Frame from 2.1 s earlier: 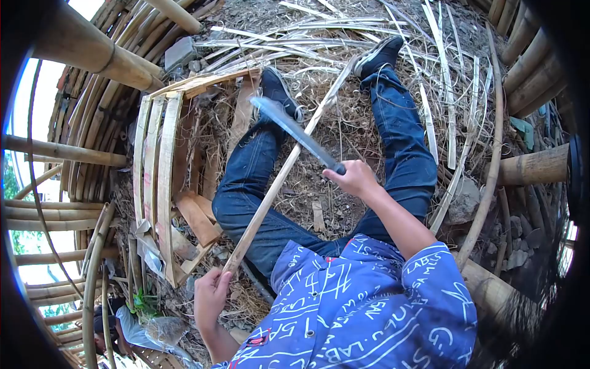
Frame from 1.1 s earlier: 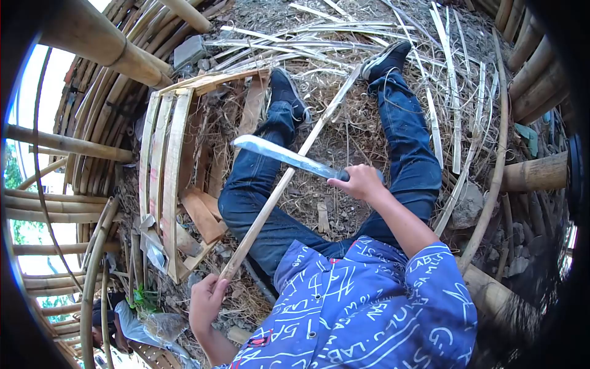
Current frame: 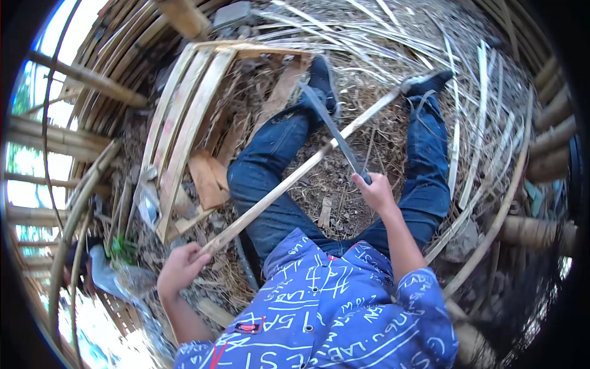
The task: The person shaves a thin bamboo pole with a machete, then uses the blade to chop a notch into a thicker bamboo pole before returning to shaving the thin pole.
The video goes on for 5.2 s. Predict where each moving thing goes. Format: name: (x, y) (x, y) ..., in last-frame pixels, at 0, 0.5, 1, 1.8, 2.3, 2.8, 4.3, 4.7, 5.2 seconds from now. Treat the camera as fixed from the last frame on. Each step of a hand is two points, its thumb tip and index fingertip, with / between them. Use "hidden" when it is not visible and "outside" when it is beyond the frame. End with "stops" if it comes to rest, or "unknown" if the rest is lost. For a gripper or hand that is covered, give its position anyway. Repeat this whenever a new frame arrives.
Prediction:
steel machete with dark handle: (336, 135) (323, 156) (317, 159) (306, 164) (304, 117) (287, 126) (326, 84) (393, 37) (271, 123)
long thin bamboo strip: (304, 169) (238, 189) (260, 119) (308, 129) (316, 109) (332, 108) (331, 94) (336, 98) (317, 81)
left hand: (209, 256)/(201, 259) (175, 262)/(166, 260) (236, 217)/(224, 220) (263, 207)/(259, 211) (269, 198)/(265, 203) (282, 197)/(275, 203) (275, 196)/(266, 200) (271, 195)/(261, 198) (273, 197)/(264, 204)
right hand: (352, 174)/(364, 187) (342, 208)/(351, 220) (351, 208)/(357, 226) (323, 211)/(334, 226) (321, 178)/(333, 189) (324, 171)/(347, 173) (367, 108)/(388, 102) (413, 67)/(431, 82) (311, 161)/(337, 158)

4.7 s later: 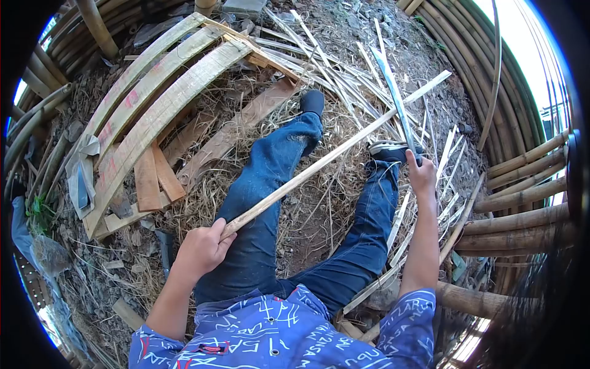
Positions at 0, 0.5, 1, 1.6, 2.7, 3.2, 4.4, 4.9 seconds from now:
steel machete with dark handle: (400, 113) (255, 152) (323, 154) (320, 150) (297, 130) (295, 134) (254, 184) (396, 126)
long thin bamboo strip: (334, 154) (325, 130) (298, 161) (302, 192) (286, 216) (292, 207) (343, 154) (347, 155)
left hand: (234, 231)/(221, 231) (237, 235)/(222, 238) (222, 238)/(213, 236) (224, 233)/(222, 233) (211, 230)/(207, 207) (227, 237)/(220, 229) (234, 228)/(223, 230) (232, 228)/(222, 231)
right hand: (407, 148)/(412, 163) (288, 209)/(310, 210) (322, 229)/(324, 241) (296, 239)/(311, 247) (281, 218)/(290, 224) (281, 219)/(291, 226) (296, 225)/(321, 215) (400, 179)/(408, 194)

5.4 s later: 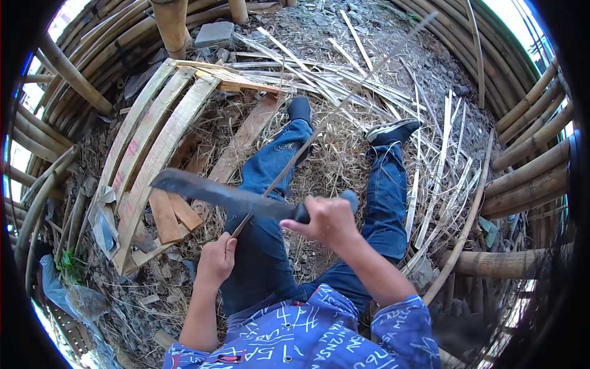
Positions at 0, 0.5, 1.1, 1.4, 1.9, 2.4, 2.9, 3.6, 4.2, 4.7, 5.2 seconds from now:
steel machete with dark handle: (249, 203) (366, 90) (328, 92) (410, 67) (244, 180) (299, 107) (228, 205) (328, 98) (352, 93) (293, 156) (367, 86)
long thin bamboo strip: (318, 131) (326, 127) (323, 116) (330, 117) (310, 114) (290, 125) (302, 128) (309, 131) (316, 127) (317, 109) (330, 125)
left hand: (235, 237)/(228, 243) (238, 238)/(229, 244) (228, 237)/(220, 243) (223, 234)/(213, 242) (224, 235)/(218, 237) (220, 231)/(223, 233) (231, 233)/(230, 238) (237, 235)/(232, 246) (232, 236)/(228, 242) (230, 236)/(227, 240) (226, 237)/(224, 239)
right hand: (283, 222)/(315, 211) (382, 135)/(396, 151) (357, 130)/(377, 137) (416, 109)/(423, 128) (288, 201)/(319, 190) (332, 148)/(355, 150) (263, 226)/(292, 217) (348, 139)/(368, 152) (372, 133)/(390, 146) (331, 171)/(362, 160) (387, 125)/(406, 137)

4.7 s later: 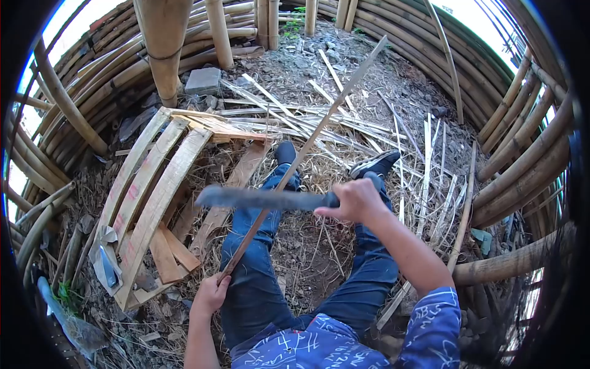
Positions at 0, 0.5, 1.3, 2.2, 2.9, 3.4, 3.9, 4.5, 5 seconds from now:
steel machete with dark handle: (281, 200) (344, 129) (381, 101) (364, 115) (206, 276) (272, 221) (297, 205) (246, 239) (241, 203)
long thin bamboo strip: (301, 155) (312, 169) (305, 162) (300, 183) (301, 189) (310, 174) (316, 181) (290, 161) (290, 168)
left hand: (229, 275)/(226, 278) (225, 276)/(223, 277) (213, 290)/(214, 287) (210, 289)/(210, 287) (242, 277)/(239, 290) (249, 271)/(244, 282) (242, 264)/(243, 287) stops
right hand: (316, 211)/(344, 198) (364, 164)/(383, 171) (392, 139)/(405, 157) (379, 152)/(391, 169) (256, 305)/(270, 297) (291, 271)/(297, 282) (322, 238)/(345, 234) (284, 258)/(307, 249) (271, 244)/(290, 246)

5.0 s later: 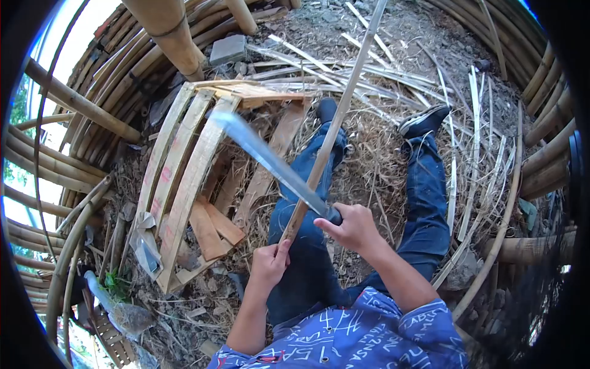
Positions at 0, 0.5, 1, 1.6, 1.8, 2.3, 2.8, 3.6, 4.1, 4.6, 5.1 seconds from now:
steel machete with dark handle: (281, 172) (335, 124) (266, 218) (327, 140) (326, 139) (255, 216) (362, 173) (400, 208) (301, 187) (216, 251) (289, 158)
long thin bamboo strip: (334, 127) (331, 138) (325, 131) (318, 151) (319, 149) (338, 154) (291, 130) (255, 146) (301, 188) (327, 210) (315, 200)
left hand: (287, 237)/(287, 259) (289, 240)/(288, 259) (286, 240)/(284, 256) (280, 243)/(281, 259) (283, 241)/(283, 255) (285, 244)/(273, 250) (250, 252)/(247, 260) (215, 261)/(212, 270) (243, 291)/(241, 296) (262, 293)/(249, 299) (283, 304)/(245, 295)
right hand: (317, 216)/(337, 216) (359, 159)/(377, 167) (312, 235)/(337, 224) (356, 171)/(374, 172) (354, 179)/(372, 184) (307, 244)/(333, 235) (378, 234)/(382, 247) (413, 282)/(415, 284) (356, 284)/(375, 276) (288, 296)/(317, 275) (343, 222)/(367, 213)

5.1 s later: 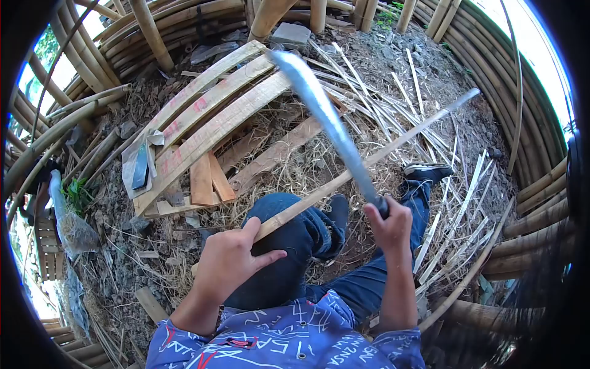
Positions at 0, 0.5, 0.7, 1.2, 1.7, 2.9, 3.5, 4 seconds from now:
steel machete with dark handle: (338, 137) (227, 191) (279, 163) (340, 127) (324, 120) (410, 120) (371, 117) (342, 129)
long thin bamboo strip: (355, 171) (374, 151) (372, 147) (388, 147) (399, 138) (367, 147) (360, 142) (350, 149)
left hand: (286, 255)/(250, 235) (288, 247)/(258, 230) (273, 236)/(246, 231) (266, 234)/(243, 223) (245, 241)/(237, 244) (235, 241)/(224, 239) (238, 238)/(228, 238) (233, 242)/(220, 244)
right hand: (362, 202)/(376, 207) (285, 241)/(310, 232) (321, 219)/(346, 215) (371, 192)/(393, 192) (367, 198)/(387, 193) (411, 176)/(418, 190) (386, 176)/(393, 190) (372, 178)/(390, 182)

